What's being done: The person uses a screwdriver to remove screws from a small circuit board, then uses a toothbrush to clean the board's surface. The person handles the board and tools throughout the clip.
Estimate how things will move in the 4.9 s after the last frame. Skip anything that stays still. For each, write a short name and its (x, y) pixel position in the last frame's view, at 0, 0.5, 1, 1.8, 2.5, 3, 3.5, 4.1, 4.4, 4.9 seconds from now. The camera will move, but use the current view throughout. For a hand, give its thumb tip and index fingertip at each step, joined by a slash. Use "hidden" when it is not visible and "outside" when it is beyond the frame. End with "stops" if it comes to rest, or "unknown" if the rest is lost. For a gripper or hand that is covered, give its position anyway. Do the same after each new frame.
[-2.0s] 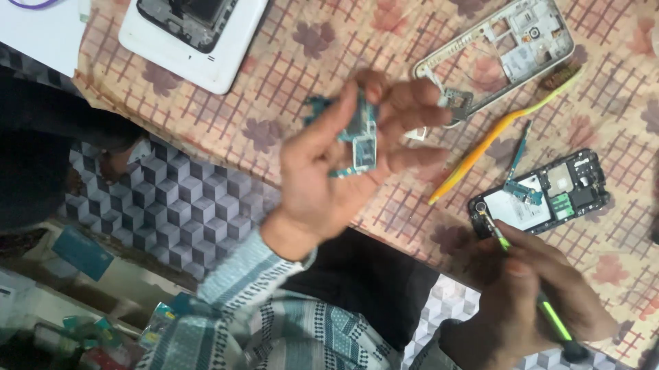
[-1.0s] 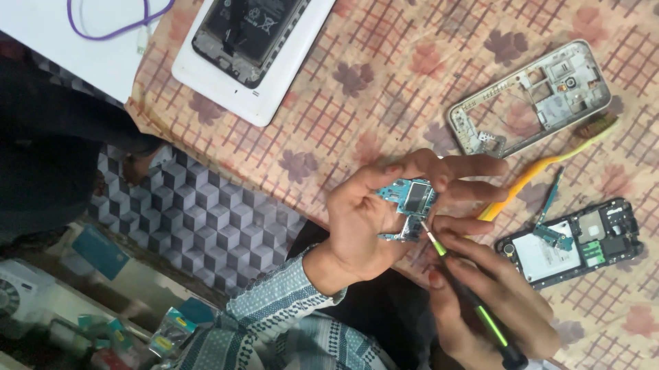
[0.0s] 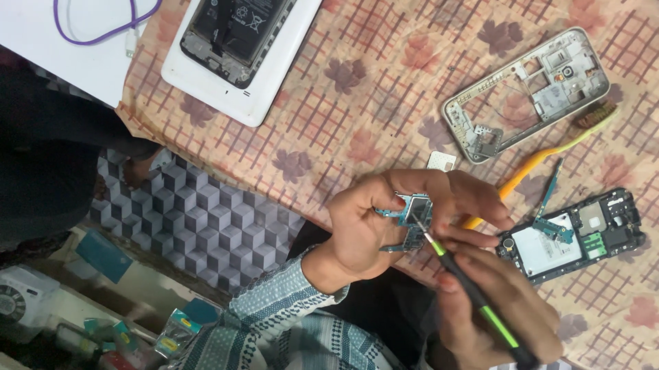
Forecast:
small blue circuit board: (412, 220) (423, 236) (422, 236) (430, 237) (428, 248) (426, 248) (431, 255) (444, 248) (440, 249) (436, 250)
black and green screwdriver: (474, 292) (516, 292) (504, 289) (486, 313) (517, 311) (514, 317) (504, 321) (526, 319) (523, 317) (521, 318)
left hand: (407, 190)/(433, 234) (437, 222)/(504, 234) (446, 206)/(490, 236) (434, 205)/(454, 246) (445, 226)/(479, 266) (421, 234)/(489, 242) (434, 243)/(492, 281) (430, 240)/(461, 240) (430, 245)/(480, 262) (434, 250)/(480, 279)
right hand: (444, 271)/(457, 259) (490, 273)/(496, 262) (464, 269)/(481, 264) (461, 283)/(478, 282) (489, 287)/(497, 290) (484, 286)/(492, 292) (458, 283)/(479, 278) (497, 286)/(513, 288) (489, 287)/(506, 297) (477, 289)/(515, 294)

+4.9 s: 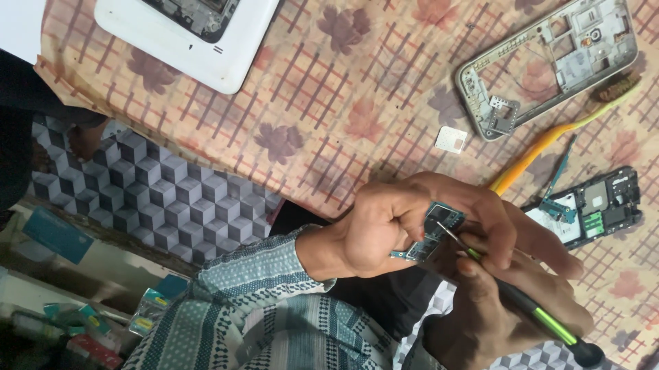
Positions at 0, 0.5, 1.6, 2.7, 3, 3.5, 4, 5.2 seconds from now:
black and green screwdriver: (515, 294) (517, 306) (527, 271) (469, 247) (456, 238) (440, 225) (435, 224) (447, 230)
left hand: (432, 232)/(482, 262) (440, 238)/(418, 246) (422, 226)/(469, 264) (457, 222)/(503, 251) (459, 212)/(522, 246) (444, 216)/(515, 246) (451, 219)/(483, 258) (458, 203)/(482, 258)
right hand: (468, 266)/(507, 269) (463, 256)/(487, 259) (510, 267)/(532, 266) (468, 272)/(487, 246) (469, 258)/(482, 228) (451, 246)/(459, 226) (443, 244)/(451, 230) (464, 260)/(475, 233)

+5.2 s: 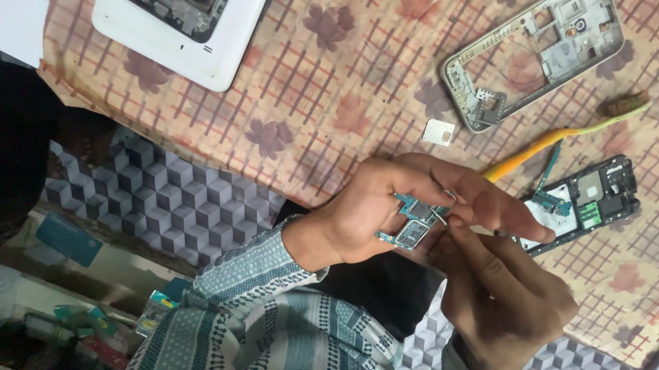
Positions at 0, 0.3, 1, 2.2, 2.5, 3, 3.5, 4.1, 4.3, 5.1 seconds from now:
small blue circuit board: (415, 220) (417, 223) (413, 220) (413, 214) (406, 174) (339, 155) (384, 178) (387, 190) (383, 201) (383, 214)
black and green screwdriver: (441, 220) (443, 221) (426, 212) (495, 307) (447, 257) outside (620, 229) stops
silver precision screwdriver: hidden hidden hidden hidden hidden hidden outside (582, 281) (498, 294) (452, 261)
left hand: (445, 189)/(467, 238) (443, 198)/(475, 247) (443, 191)/(466, 233) (423, 205)/(464, 237) (413, 185)/(463, 153) (283, 83)/(374, 89) (370, 121)/(400, 141) (399, 141)/(460, 152) (408, 158)/(467, 161) (394, 218)/(452, 218)
right hand: (457, 249)/(465, 220) (465, 247)/(463, 224) (449, 239)/(439, 221) (483, 244)/(487, 218) (458, 228)/(482, 211) outside outside (595, 279)/(603, 276) (543, 295)/(532, 293) (437, 261)/(441, 234)

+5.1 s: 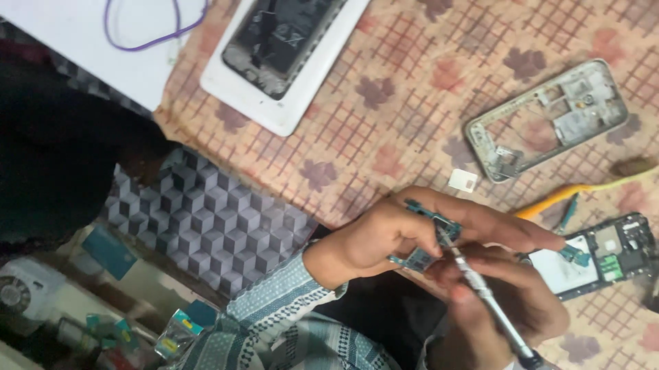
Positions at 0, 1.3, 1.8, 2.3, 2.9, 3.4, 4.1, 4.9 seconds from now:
small blue circuit board: (424, 242) (419, 248) (418, 246) (419, 244) (428, 246) (432, 215) (420, 196) (394, 207)
silver precision screwdriver: (486, 296) (496, 299) (480, 314) (491, 305) (486, 297) (486, 287) (463, 257) (419, 289)
left hand: (434, 246)/(488, 252) (448, 223)/(490, 256) (451, 224)/(494, 261) (460, 218)/(506, 256) (450, 216)/(497, 247) (411, 210)/(489, 201) (404, 157)/(465, 165) (404, 170)/(410, 191)
right hand: (471, 293)/(477, 269) (466, 277)/(463, 281) (463, 284)/(460, 275) (482, 277)/(468, 272) (487, 274)/(458, 267) (459, 255)/(480, 239) (422, 228)/(458, 200) (400, 265)/(413, 244)

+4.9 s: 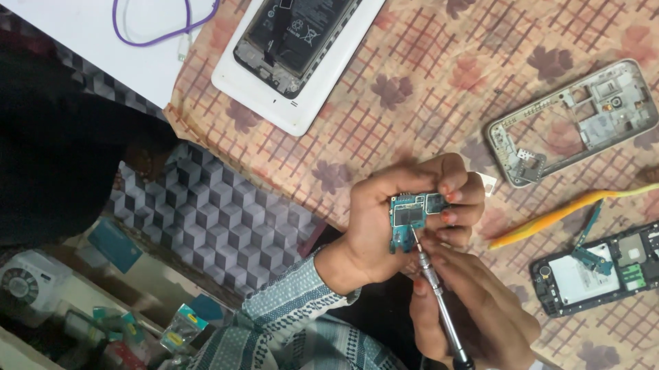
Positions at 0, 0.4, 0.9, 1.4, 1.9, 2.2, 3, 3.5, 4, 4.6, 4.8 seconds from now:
small blue circuit board: (414, 215) (407, 219) (410, 230) (412, 236) (412, 237) (415, 238) (415, 244) (423, 260) (403, 246) (407, 244) (410, 251)
silver precision screwdriver: (440, 300) (441, 302) (439, 308) (450, 308) (435, 313) (425, 313) (449, 317) (466, 334) (449, 325) (467, 328) (471, 328)
left hand: (425, 177)/(431, 198) (413, 191)/(416, 204) (415, 201)/(416, 215) (419, 211)/(420, 227) (422, 220)/(421, 231) (427, 220)/(420, 230) (431, 217)/(419, 239) (440, 247)/(429, 253) (413, 221)/(403, 237) (417, 220)/(409, 235) (423, 239)/(414, 246)
right hand: (420, 275)/(434, 253) (418, 274)/(424, 259) (416, 276)/(427, 265) (430, 281)/(442, 274) (423, 281)/(431, 261) (411, 277)/(418, 269) (423, 279)/(438, 263) (442, 268)/(434, 267) (425, 265)/(419, 272) (441, 270)/(428, 297) (449, 274)/(429, 301)

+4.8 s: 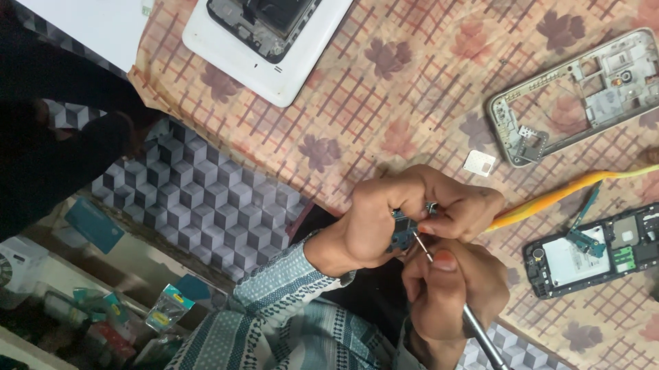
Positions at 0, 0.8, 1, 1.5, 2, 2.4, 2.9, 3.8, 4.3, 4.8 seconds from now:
small blue circuit board: (405, 228) (413, 230) (410, 221) (407, 222) (406, 220) (397, 215) (411, 221) (409, 233) (414, 227) (418, 228)
silver precision screwdriver: (464, 308) (478, 307) (468, 302) (464, 302) (460, 302) (444, 301) (409, 305) (470, 311) stops
left hand: (421, 215)/(408, 223) (434, 213)/(419, 224) (438, 200)/(418, 211) (425, 190)/(409, 206) (427, 185)/(412, 205) (457, 139)/(443, 193) (437, 207)/(412, 225) (437, 210)/(418, 229) (454, 194)/(416, 222) (450, 210)/(416, 223)
right hand: (445, 253)/(419, 281) (452, 249)/(433, 273) (435, 243)/(431, 256) (439, 239)/(422, 271) (442, 240)/(420, 276) (431, 240)/(415, 270) (410, 247)/(413, 254) (454, 254)/(426, 248) (436, 248)/(430, 258) (444, 243)/(431, 286)

